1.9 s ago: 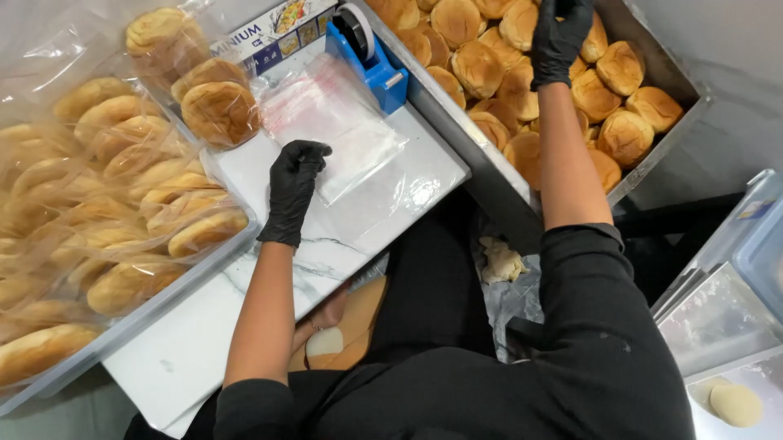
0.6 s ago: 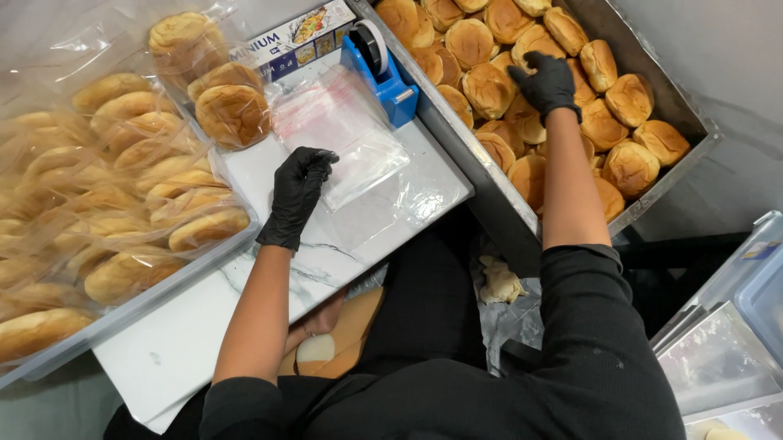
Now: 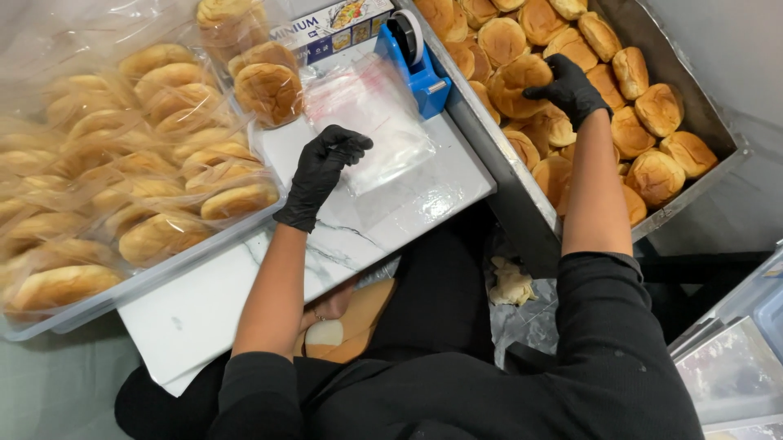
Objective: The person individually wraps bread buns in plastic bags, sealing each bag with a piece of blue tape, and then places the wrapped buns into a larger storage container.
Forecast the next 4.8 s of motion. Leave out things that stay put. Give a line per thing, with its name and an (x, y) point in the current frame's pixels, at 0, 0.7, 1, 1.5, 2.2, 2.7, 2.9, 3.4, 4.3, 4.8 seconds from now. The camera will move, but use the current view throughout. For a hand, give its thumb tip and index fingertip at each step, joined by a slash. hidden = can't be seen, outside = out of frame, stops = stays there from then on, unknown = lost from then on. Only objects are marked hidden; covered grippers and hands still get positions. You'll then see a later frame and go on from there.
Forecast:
golden bread bun: (519, 86) (391, 98) (390, 118) (398, 143) (383, 153) (382, 156) (386, 162) (399, 199) (385, 105) (384, 110)
clear plastic bag: (398, 189) (407, 201) (407, 196) (405, 187) (395, 183) (393, 180) (393, 183) (402, 217) (381, 127) (380, 130)
left hand: (353, 142)/(362, 142) (377, 167)/(386, 170) (373, 163)/(384, 163) (366, 148)/(368, 160) (357, 136)/(353, 144) (359, 137)/(354, 145) (363, 141)/(359, 145) (376, 154)/(380, 155) (354, 130)/(366, 112) (344, 127)/(351, 110)
right hand: (525, 92)/(538, 66) (406, 114)/(400, 74) (407, 118)/(393, 89) (405, 131)/(395, 102) (405, 122)/(380, 102) (390, 170)/(378, 141) (397, 165)/(391, 152) (408, 195)/(401, 187) (414, 109)/(411, 94) (411, 113)/(406, 105)

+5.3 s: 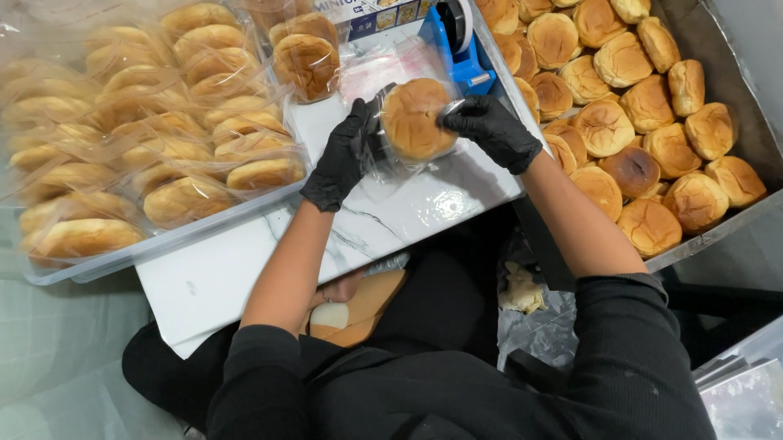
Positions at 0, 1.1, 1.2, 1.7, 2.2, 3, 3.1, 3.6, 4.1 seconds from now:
golden bread bun: (418, 120) (409, 100) (416, 92) (408, 105) (412, 104) (394, 123) (398, 117) (427, 81) (427, 76)
clear plastic bag: (411, 127) (404, 93) (404, 88) (400, 95) (403, 94) (395, 108) (399, 102) (422, 69) (421, 61)
left hand: (362, 98)/(384, 92) (434, 161)/(421, 139) (428, 154)/(415, 114) (390, 129)/(406, 121) (384, 130)/(395, 112) (401, 123)/(398, 94) (402, 128)/(396, 98) (371, 107)/(364, 82) (404, 120)/(344, 77)
right hand: (434, 121)/(441, 117) (431, 119)/(440, 102) (437, 117)/(445, 83) (426, 129)/(426, 86) (421, 124)/(424, 82) (415, 146)/(407, 113) (410, 137)/(405, 104) (431, 115)/(432, 85) (430, 110)/(434, 79)

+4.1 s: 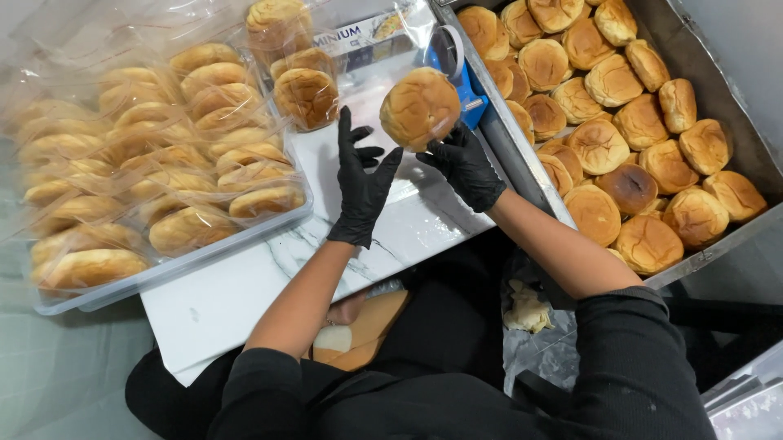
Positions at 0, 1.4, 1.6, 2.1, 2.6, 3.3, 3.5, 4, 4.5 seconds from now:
golden bread bun: (420, 109) (411, 108) (413, 105) (415, 107) (412, 109) (403, 115) (387, 131) (377, 141) (392, 128)
clear plastic bag: (414, 95) (398, 98) (400, 97) (403, 97) (403, 107) (407, 117) (388, 137) (380, 145) (405, 133)
left hand: (400, 150)/(341, 111) (376, 149)/(395, 117) (379, 156)/(402, 122) (399, 149)/(357, 111) (399, 163)/(396, 143) (439, 174)/(395, 128) (421, 152)/(393, 123) (435, 178)/(445, 155) (353, 137)/(330, 112)
right hand: (423, 140)/(427, 110) (415, 147)/(418, 123) (418, 148)/(419, 123) (425, 152)/(427, 138) (420, 151)/(420, 140) (416, 143)/(424, 129) (411, 154)/(420, 146) (404, 160)/(411, 141) (424, 143)/(426, 121)

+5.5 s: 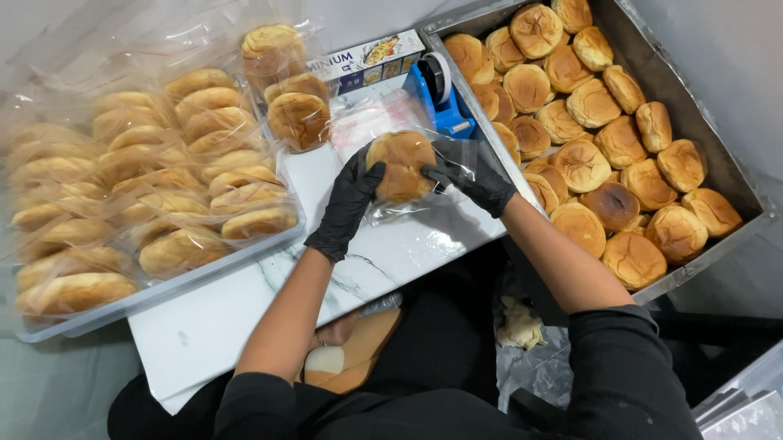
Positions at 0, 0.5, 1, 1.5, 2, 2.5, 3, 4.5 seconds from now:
golden bread bun: (401, 166) (404, 155) (412, 131) (404, 131) (390, 148) (373, 151) (364, 145) (399, 159)
clear plastic bag: (416, 170) (416, 160) (419, 138) (417, 134) (405, 150) (384, 141) (378, 136) (400, 143)
left hand: (390, 156)/(381, 137) (382, 156)/(368, 135) (406, 183)/(398, 176) (419, 192)/(410, 191) (380, 148)/(370, 131) (358, 142)/(363, 140) (360, 146)/(356, 138) (388, 167)/(371, 135)
right hand: (434, 165)/(421, 141) (444, 160)/(433, 141) (493, 190)/(482, 177) (447, 148)/(438, 142) (441, 144)/(431, 143) (467, 140)/(435, 124) (445, 128)/(442, 115) (438, 126)/(440, 132)

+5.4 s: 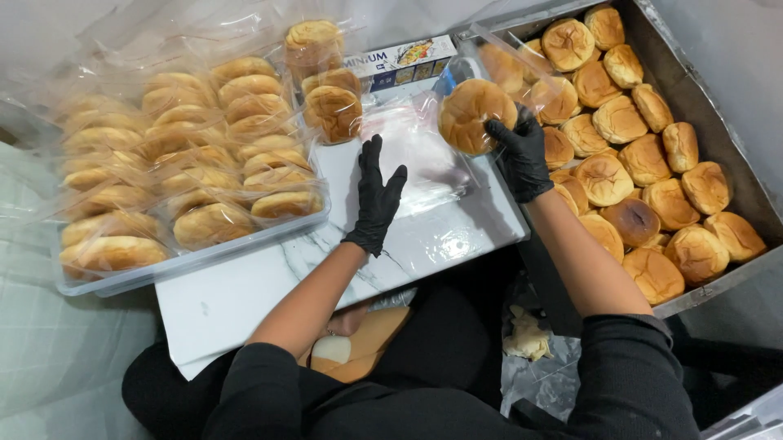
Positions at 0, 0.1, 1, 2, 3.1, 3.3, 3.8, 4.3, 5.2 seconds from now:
golden bread bun: (477, 116) (467, 113) (343, 138) stops
clear plastic bag: (487, 98) (476, 96) (341, 128) stops
clear plastic bag: hidden hidden hidden (416, 158) (422, 168) (426, 175) (431, 202) (438, 216) (432, 221)
left hand: (403, 168)/(378, 136) (408, 174)/(375, 136) (387, 184)/(375, 147) (383, 157)/(382, 145) (413, 182)/(408, 147) (404, 166)/(399, 145) (416, 175)/(414, 171) (403, 182)/(401, 179) (410, 174)/(410, 183)
right hand: (483, 119)/(498, 99) (475, 118)/(494, 94) (421, 155)/(416, 139) (476, 159)/(471, 158) (444, 185)/(444, 175) (455, 172)/(458, 169) (452, 171)/(454, 165) (460, 170)/(461, 175) (457, 172)/(456, 171)

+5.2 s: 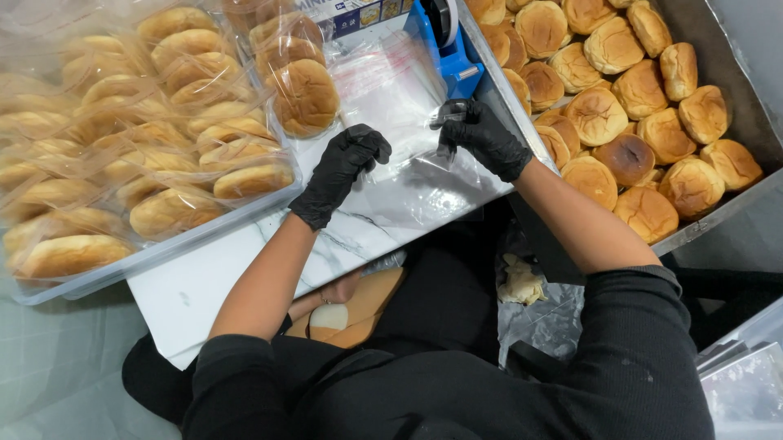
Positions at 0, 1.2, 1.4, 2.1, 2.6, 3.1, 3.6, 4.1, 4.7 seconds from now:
clear plastic bag: (414, 181) (413, 182) (411, 179) (405, 180) (415, 185) (421, 198) (419, 190) (415, 177) (410, 187)
golden bread bun: hidden hidden hidden outside outside (442, 77) (414, 124) (410, 138) (409, 167)
left hand: (383, 132)/(383, 142) (369, 134)/(376, 148) (359, 124)/(365, 147) (358, 134)/(368, 142) (381, 142)/(383, 143) (387, 166)/(401, 174) (396, 155)/(401, 154) (383, 143)/(380, 129) (377, 138)/(378, 133)
right hand: (435, 124)/(434, 123) outside outside outside (536, 12)/outside (448, 89)/(450, 32) (419, 111)/(412, 78) (413, 146)/(397, 99) (397, 143)/(389, 129)

